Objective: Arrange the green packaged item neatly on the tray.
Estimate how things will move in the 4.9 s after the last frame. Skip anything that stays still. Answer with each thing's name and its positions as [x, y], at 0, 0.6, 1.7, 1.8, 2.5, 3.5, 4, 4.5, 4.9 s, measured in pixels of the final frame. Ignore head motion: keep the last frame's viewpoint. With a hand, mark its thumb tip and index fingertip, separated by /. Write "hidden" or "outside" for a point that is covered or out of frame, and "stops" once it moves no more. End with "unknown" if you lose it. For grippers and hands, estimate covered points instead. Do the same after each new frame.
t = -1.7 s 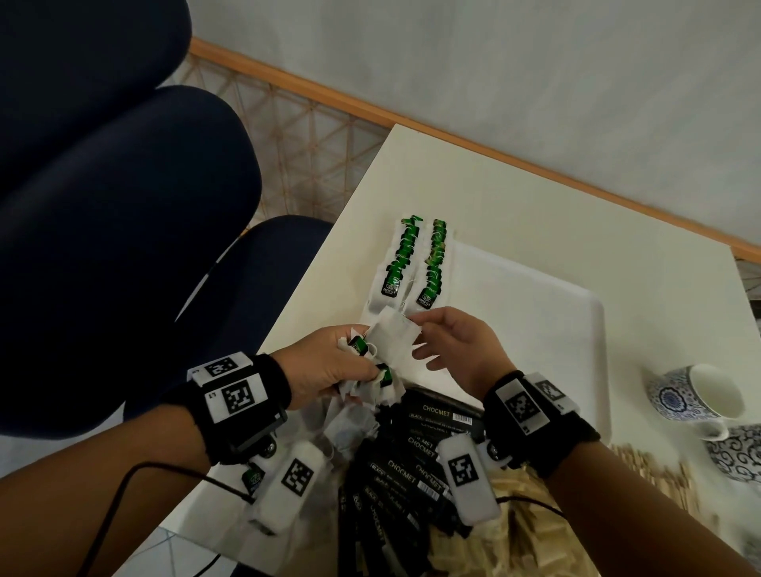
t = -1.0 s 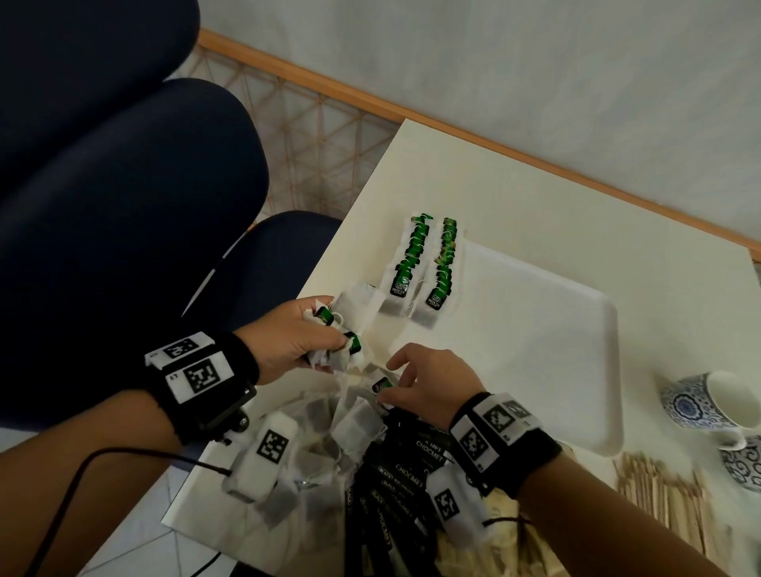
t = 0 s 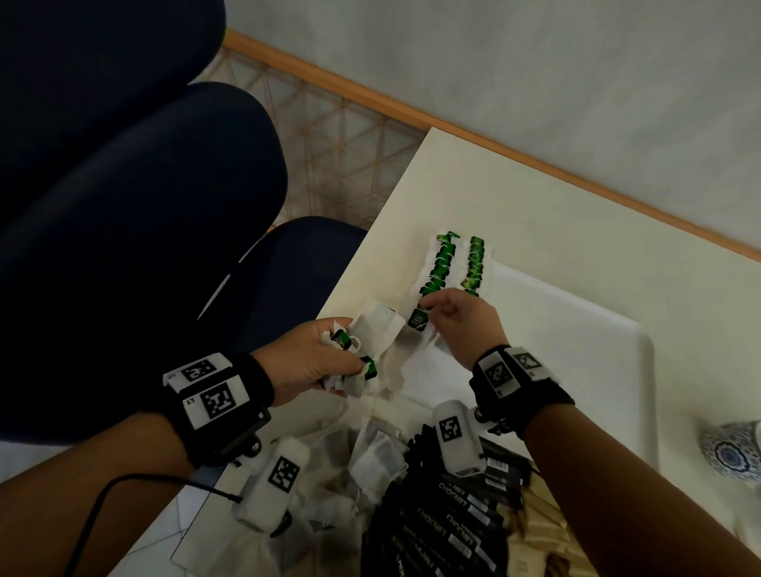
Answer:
bunch of green-tagged tea bags: [357, 352] [399, 367] [384, 346] [385, 347] [403, 359] [407, 370] [381, 352] [387, 338] [403, 339]
green-tagged tea bag: [378, 325] [427, 343] [453, 335] [455, 335] hidden hidden hidden hidden hidden
left hand: [368, 370]/[374, 352] [409, 385]/[416, 364] [389, 356]/[413, 328] [390, 357]/[415, 329] [411, 374]/[434, 343] [426, 387]/[428, 380] [397, 352]/[405, 332] [401, 336]/[410, 315] [428, 334]/[428, 317]
right hand: [436, 310]/[418, 304] [447, 339]/[420, 317] [463, 327]/[442, 311] [468, 324]/[446, 309] [443, 381]/[425, 350] [419, 364]/[415, 338] [458, 355]/[437, 322] [459, 327]/[447, 300] [424, 356]/[424, 312]

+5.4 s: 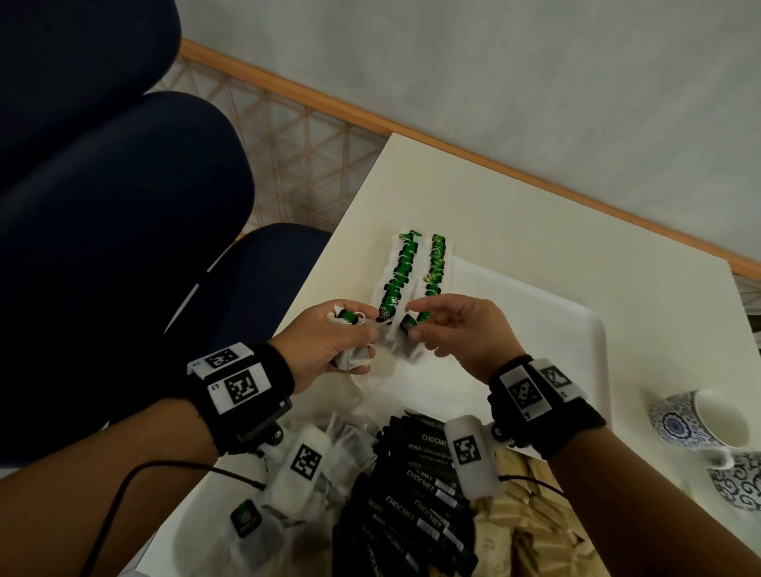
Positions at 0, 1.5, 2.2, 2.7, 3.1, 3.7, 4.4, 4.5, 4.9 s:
bunch of green-tagged tea bags: [353, 335] [366, 349] [369, 358] [343, 335] [353, 336] [373, 349] [346, 342] [338, 325] [335, 334]
green-tagged tea bag: hidden hidden [403, 325] [405, 354] [416, 342] [417, 341] hidden hidden hidden
left hand: [381, 331]/[381, 316] [377, 300]/[396, 345] [391, 351]/[392, 346] [352, 314]/[360, 326] [359, 311]/[370, 328] [381, 325]/[397, 344] [351, 339]/[363, 321] [344, 320]/[349, 306] [337, 317]/[340, 304]
right hand: [411, 331]/[409, 307] [352, 354]/[363, 316] [407, 319]/[404, 316] [413, 345]/[408, 344] [426, 332]/[424, 328] [391, 339]/[380, 331] [413, 339]/[392, 315] [402, 346]/[378, 316] [379, 328]/[366, 299]

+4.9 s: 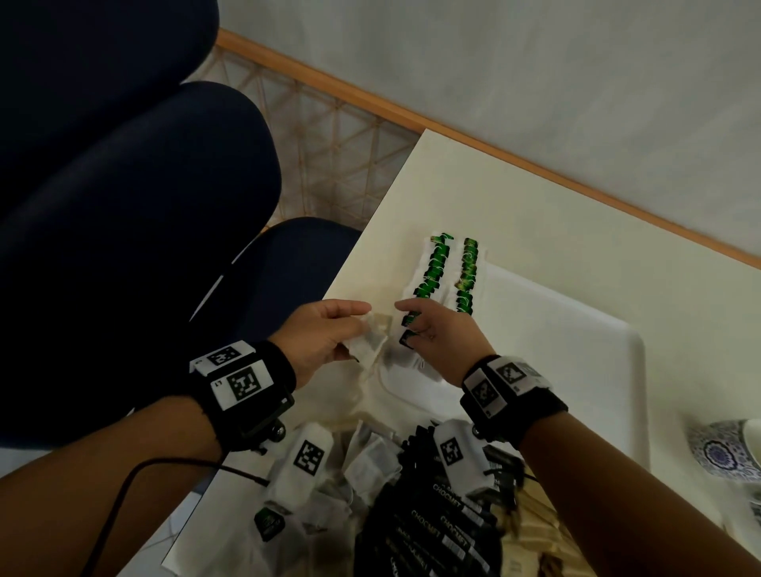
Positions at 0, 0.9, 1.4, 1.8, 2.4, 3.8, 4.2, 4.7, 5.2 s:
bunch of green-tagged tea bags: [365, 339] [390, 345] [389, 343] [408, 355] [416, 351] hidden hidden hidden hidden
heap of white tea bags: [350, 478] [350, 478] [350, 478] [350, 478] [350, 478] [350, 478] [350, 478] [350, 478] [336, 507]
left hand: [367, 322]/[371, 309] [388, 353]/[402, 321] [382, 330]/[392, 313] [405, 351]/[412, 332] [419, 366]/[417, 373] [412, 365]/[402, 306] [415, 364]/[419, 302] [388, 376]/[381, 318] outside/[300, 452]
right hand: [408, 335]/[396, 304] [440, 344]/[431, 338] [443, 352]/[441, 345] [424, 370]/[415, 343] [429, 344]/[426, 339] [426, 371]/[454, 325] [424, 371]/[453, 317] [449, 391]/[473, 341] [377, 479]/[385, 413]

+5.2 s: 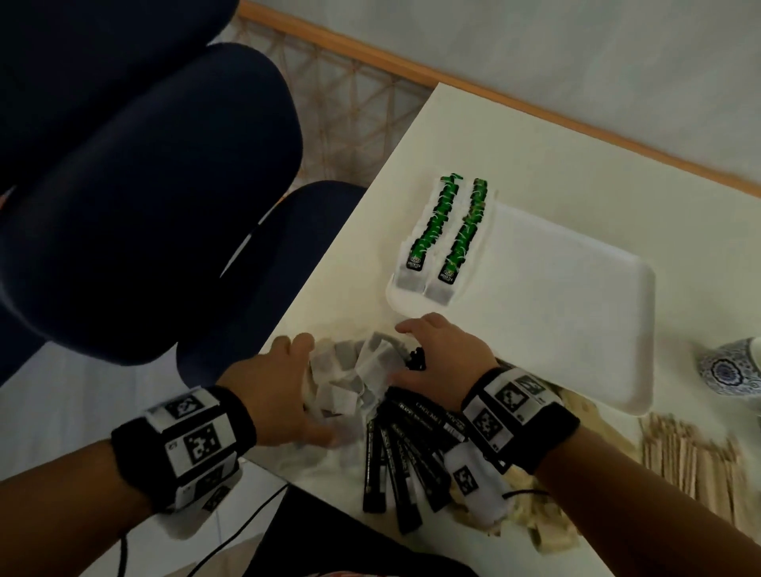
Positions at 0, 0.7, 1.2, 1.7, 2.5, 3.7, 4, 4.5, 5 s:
heap of white tea bags: [347, 381] [377, 344] [388, 326] [404, 303] [399, 282] [352, 209] [365, 223] [392, 242] [387, 238]
green-tagged tea bag: hidden hidden hidden hidden hidden [411, 291] [414, 273] [413, 268] [413, 263]
green-tagged tea bag: hidden hidden hidden hidden hidden [380, 214] [392, 231] [423, 242] [444, 286]
left hand: [358, 445]/[318, 351] [370, 364]/[382, 333] [387, 317]/[359, 327] [400, 308]/[404, 308] [422, 294]/[413, 292] [356, 218]/[355, 218] [369, 233]/[371, 233] [400, 253]/[397, 256] [392, 249]/[393, 247]
right hand: [384, 370]/[393, 323] [395, 342]/[409, 336] [418, 319]/[427, 318] [425, 296]/[423, 298] [408, 286]/[436, 310] [421, 278]/[414, 276] [425, 258]/[415, 258] [431, 231]/[425, 237] [452, 274]/[446, 275]

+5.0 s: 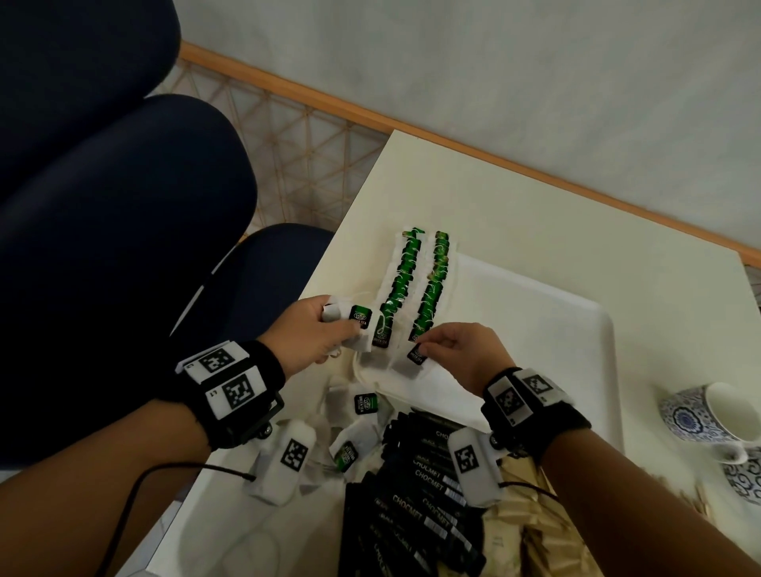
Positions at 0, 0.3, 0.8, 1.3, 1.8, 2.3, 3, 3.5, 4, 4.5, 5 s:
heap of white tea bags: [351, 320] [366, 333] [354, 341] [369, 346] [358, 357] [358, 363] [318, 333] [332, 335] [346, 338] [377, 347] hidden
green-tagged tea bag: hidden hidden hidden hidden [388, 328] [395, 329] [374, 354] [379, 346] stops
left hand: [357, 325]/[358, 324] [377, 342]/[373, 337] [353, 334]/[363, 339] [375, 346]/[378, 326] [372, 307]/[392, 339] [392, 340]/[397, 335] [314, 330]/[334, 312] [334, 327]/[333, 305] [332, 333]/[339, 311] [371, 347]/[382, 334] [360, 350]/[362, 331]
right hand: [421, 343]/[416, 343] [422, 325]/[416, 325] [415, 360]/[409, 357] [409, 339]/[403, 326] [404, 326]/[403, 320] [410, 322]/[408, 318] [384, 352]/[380, 347] [402, 385]/[379, 402] [404, 377]/[383, 388] [399, 336]/[394, 332] [414, 362]/[401, 362]

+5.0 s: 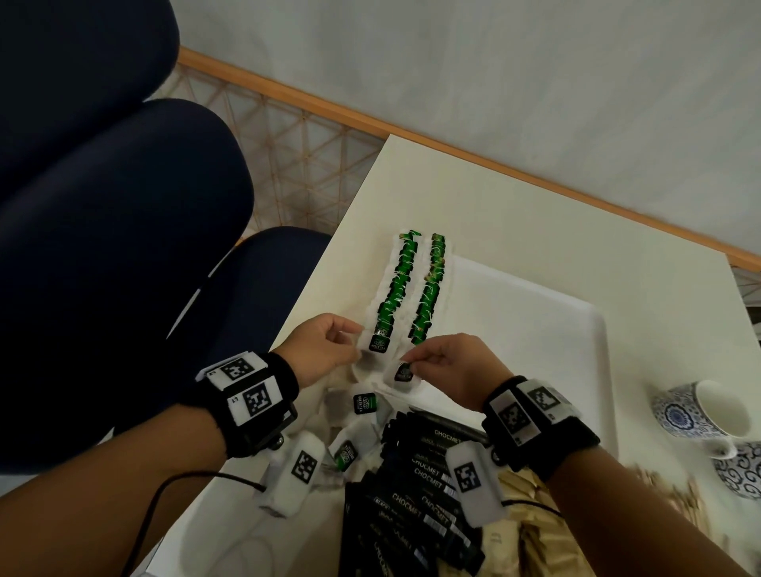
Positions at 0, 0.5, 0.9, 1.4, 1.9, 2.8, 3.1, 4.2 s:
small cluster of tea bags: [351, 429] [351, 429] [351, 429] [342, 434] [349, 422] [361, 413] [365, 387] [327, 365]
left hand: [358, 350]/[361, 331] [377, 370]/[355, 313] [376, 366]/[361, 317] [344, 475]/[296, 405] [348, 445]/[332, 401] [350, 392]/[356, 394] [383, 402]/[376, 361] [328, 367]/[339, 346]
right hand: [413, 361]/[400, 361] [393, 376]/[425, 356] [397, 366]/[427, 345] [367, 423]/[361, 390] [360, 428]/[362, 410] [391, 399]/[372, 365] [403, 392]/[368, 343] [387, 360]/[370, 357]

